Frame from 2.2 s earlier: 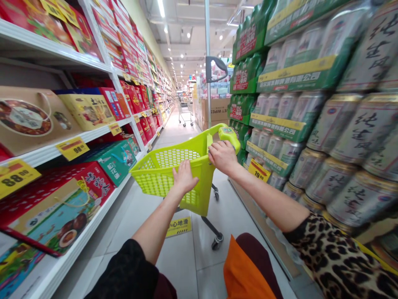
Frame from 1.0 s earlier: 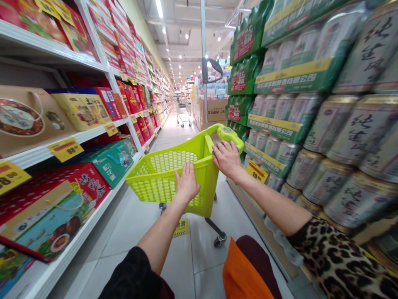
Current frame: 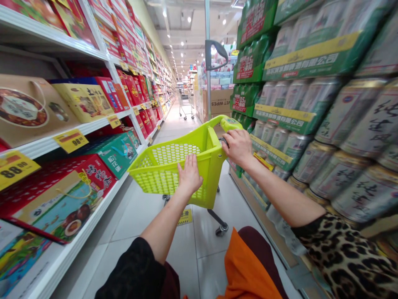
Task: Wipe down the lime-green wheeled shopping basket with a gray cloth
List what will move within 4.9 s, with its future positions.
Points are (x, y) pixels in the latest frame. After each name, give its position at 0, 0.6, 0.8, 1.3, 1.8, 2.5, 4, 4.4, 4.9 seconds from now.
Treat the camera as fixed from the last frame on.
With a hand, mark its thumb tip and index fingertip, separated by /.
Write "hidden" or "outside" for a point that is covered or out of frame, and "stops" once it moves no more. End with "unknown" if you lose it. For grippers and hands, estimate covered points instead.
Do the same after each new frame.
small gray cloth: (224, 143) (222, 144) (209, 151) (217, 146) (216, 146) (208, 154) (182, 167) (165, 174) (158, 177)
left hand: (199, 176)/(195, 155) (201, 177)/(196, 155) (203, 177)/(197, 156) (192, 177)/(186, 159) (193, 179)/(189, 160) (188, 185)/(183, 166) (165, 194)/(160, 175) (154, 197)/(148, 180) (152, 200)/(146, 182)
right hand: (222, 142)/(222, 137) (220, 142)/(221, 140) (206, 152)/(207, 150) (215, 148)/(214, 144) (214, 148)/(214, 145) (206, 158)/(204, 152) (181, 170)/(179, 164) (165, 179)/(162, 172) (159, 181)/(156, 174)

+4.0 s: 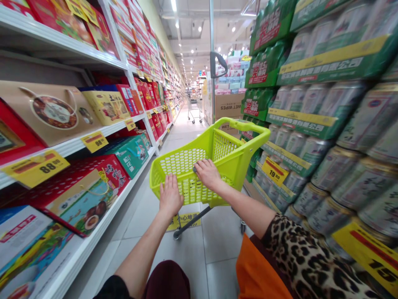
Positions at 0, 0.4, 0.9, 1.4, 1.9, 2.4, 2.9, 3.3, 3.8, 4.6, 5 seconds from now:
small gray cloth: (196, 169) (180, 175) (173, 178) (173, 183) (176, 179) (170, 177) (169, 177) (156, 182) (154, 183) (183, 174) (185, 174)
left hand: (179, 194)/(175, 176) (169, 197)/(164, 180) (167, 200)/(162, 182) (175, 189)/(172, 173) (172, 182)/(172, 174) (174, 182)/(171, 173) (173, 181)/(172, 173) (157, 184)/(156, 177) (155, 183)/(154, 177) (184, 177)/(185, 170) (185, 176)/(185, 169)
right hand: (196, 172)/(193, 166) (180, 180)/(177, 172) (174, 181)/(171, 175) (175, 184)/(172, 171) (192, 181)/(191, 168) (189, 184)/(188, 170) (190, 185)/(187, 171) (195, 180)/(191, 167) (211, 174)/(206, 160) (219, 172)/(215, 157) (219, 171)/(215, 157)

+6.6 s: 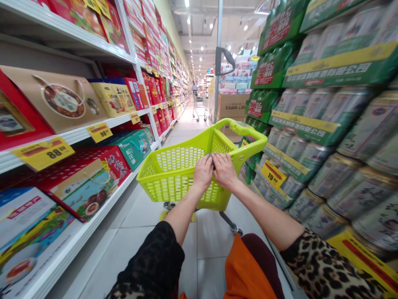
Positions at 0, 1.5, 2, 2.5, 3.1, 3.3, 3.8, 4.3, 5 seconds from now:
lime-green wheeled shopping basket: (196, 168) (199, 169) (198, 173) (198, 172) (203, 170) (203, 169) (203, 169) (203, 171) (203, 173)
small gray cloth: (211, 161) (208, 166) (218, 162) (248, 153) (247, 148) (244, 147) (226, 173) (231, 162) (225, 182)
left hand: (212, 166)/(213, 157) (201, 182)/(198, 165) unknown
right hand: (214, 168)/(211, 155) (210, 170)/(205, 163) (220, 162)/(216, 160) (250, 155)/(246, 146) (240, 160)/(242, 144) (246, 159)/(238, 146) (230, 180)/(222, 174) (237, 169)/(227, 164) (232, 190)/(221, 187)

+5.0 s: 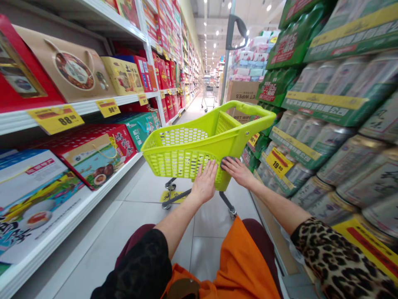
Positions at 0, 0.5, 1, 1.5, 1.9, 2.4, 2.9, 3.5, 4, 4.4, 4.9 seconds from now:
small gray cloth: (226, 163) (231, 150) (238, 136) (225, 159) (221, 154) (216, 138) (209, 165) (206, 173) (196, 164) (182, 155) (184, 172)
right hand: (232, 171)/(221, 167) (236, 158)/(226, 152) (241, 146)/(233, 137) (232, 166)/(221, 161) (225, 163)/(216, 158) (221, 148)/(212, 140) (213, 174)/(203, 171) (208, 181)/(200, 180) (198, 174)/(189, 171) (189, 164)/(177, 160) (184, 181)/(177, 180)

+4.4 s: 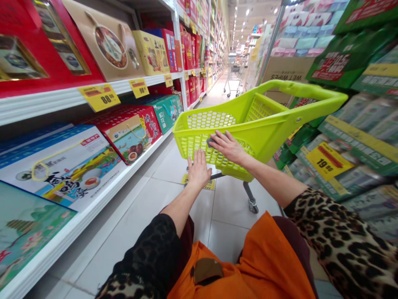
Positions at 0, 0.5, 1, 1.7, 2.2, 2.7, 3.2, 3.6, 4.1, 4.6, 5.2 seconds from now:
small gray cloth: (214, 140) (212, 159) (202, 146) (188, 147) (193, 138) (204, 136) (217, 156) (224, 142) (234, 142) (241, 155) (247, 155)
left hand: (210, 168)/(203, 151) (202, 170)/(195, 154) (195, 169)/(187, 154) (182, 168)/(173, 154) (188, 168)/(179, 154) (201, 168)/(193, 153) unknown
right hand: (221, 150)/(209, 145) (212, 167)/(205, 165) (202, 159)/(193, 155) (187, 158)/(181, 155) (195, 148)/(187, 145) (211, 145)/(201, 141) (220, 164)/(213, 161) (228, 153)/(219, 149) (241, 151)/(232, 147) (248, 163)/(238, 160) (253, 165)/(244, 163)

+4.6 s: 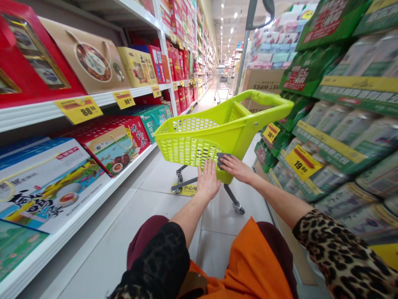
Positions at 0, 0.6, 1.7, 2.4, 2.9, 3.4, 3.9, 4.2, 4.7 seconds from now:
small gray cloth: (222, 160) (229, 161) (203, 167) (214, 147) (195, 140) (181, 146) (180, 158) (176, 143) (180, 145)
right hand: (229, 168)/(220, 166) (235, 170)/(226, 168) (205, 170)/(197, 160) (207, 155)/(198, 151) (193, 148)/(182, 142) (180, 153)/(169, 149) (175, 164)/(168, 161) (166, 151)/(158, 147) (178, 153)/(168, 149)

